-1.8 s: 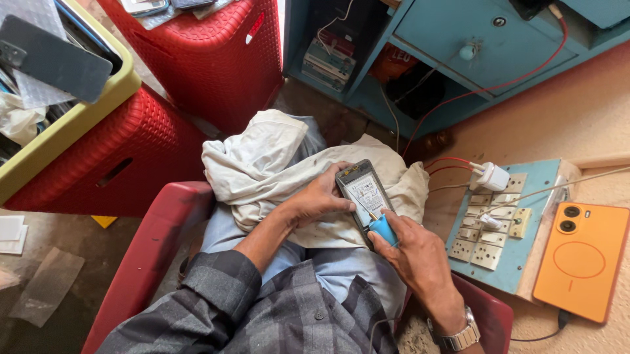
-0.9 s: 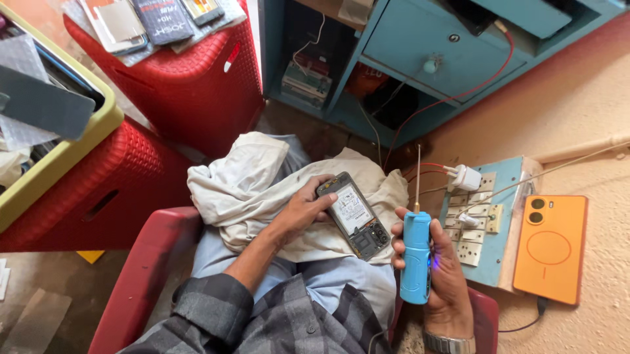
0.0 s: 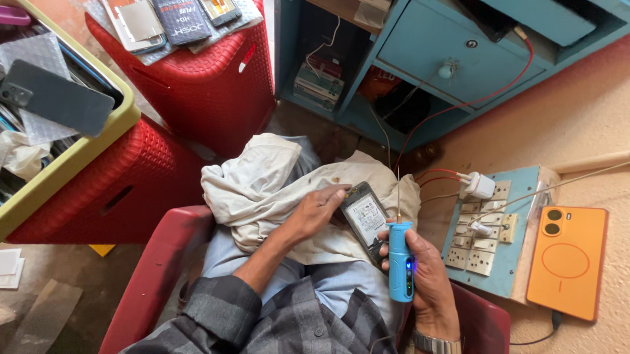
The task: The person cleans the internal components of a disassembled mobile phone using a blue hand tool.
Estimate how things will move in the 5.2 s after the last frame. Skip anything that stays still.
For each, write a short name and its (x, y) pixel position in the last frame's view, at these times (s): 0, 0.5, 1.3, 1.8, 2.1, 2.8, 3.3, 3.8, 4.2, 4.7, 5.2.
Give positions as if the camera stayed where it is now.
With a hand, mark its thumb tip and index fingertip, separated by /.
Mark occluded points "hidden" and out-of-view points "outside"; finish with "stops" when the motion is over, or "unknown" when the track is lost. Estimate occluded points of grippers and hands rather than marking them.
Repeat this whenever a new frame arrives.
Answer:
blue rotary tool with metal rod: (401, 261) (381, 297) (401, 294) (423, 265) (417, 257) (422, 264) (423, 272) (418, 273) (412, 273) (400, 275) (399, 274)
left hand: (343, 190)/(349, 185) (336, 218)/(340, 218) (339, 207)/(338, 188) (336, 208)/(339, 199) (340, 210)/(342, 199) (337, 211)/(341, 192) (342, 218)/(340, 193) (348, 222)/(342, 199) (338, 206)/(341, 196) (354, 189)/(352, 191) (353, 191)/(356, 189)
right hand: (412, 230)/(390, 221) (370, 280)/(361, 265) (403, 267)/(384, 252) (457, 246)/(434, 229) (452, 242)/(435, 225) (452, 246)/(432, 231) (453, 249)/(431, 235) (444, 247)/(420, 234) (434, 246)/(410, 236) (409, 245)/(390, 242) (406, 245)/(387, 242)

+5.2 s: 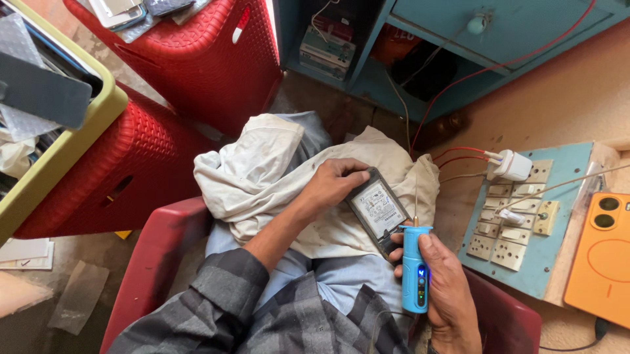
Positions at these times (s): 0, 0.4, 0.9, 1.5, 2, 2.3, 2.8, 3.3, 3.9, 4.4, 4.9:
blue rotary tool with metal rod: (416, 267) (418, 269) (422, 264) (413, 244) stops
left hand: (366, 175)/(371, 171) (364, 176)/(371, 172) (362, 182)/(371, 173) (363, 185)/(370, 171) (364, 187)/(371, 173) (364, 187)/(372, 172) (363, 189)/(371, 173) (364, 190)/(373, 175) (363, 195)/(373, 176) stops
right hand: (425, 237)/(404, 231) (416, 240)/(399, 239) (406, 247)/(411, 232) (397, 238)/(414, 214) (396, 242)/(412, 216) stops

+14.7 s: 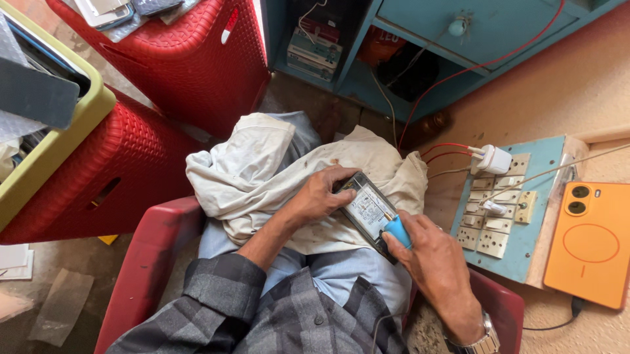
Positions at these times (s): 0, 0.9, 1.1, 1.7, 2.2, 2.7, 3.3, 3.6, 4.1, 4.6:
left hand: (353, 193)/(360, 173) (352, 192)/(359, 173) (352, 194)/(360, 173) (352, 192)/(361, 173) (353, 196)/(362, 174) (352, 200)/(357, 179) (352, 201)/(356, 183) (352, 202)/(357, 183) (353, 206)/(360, 182) (353, 218)/(362, 175)

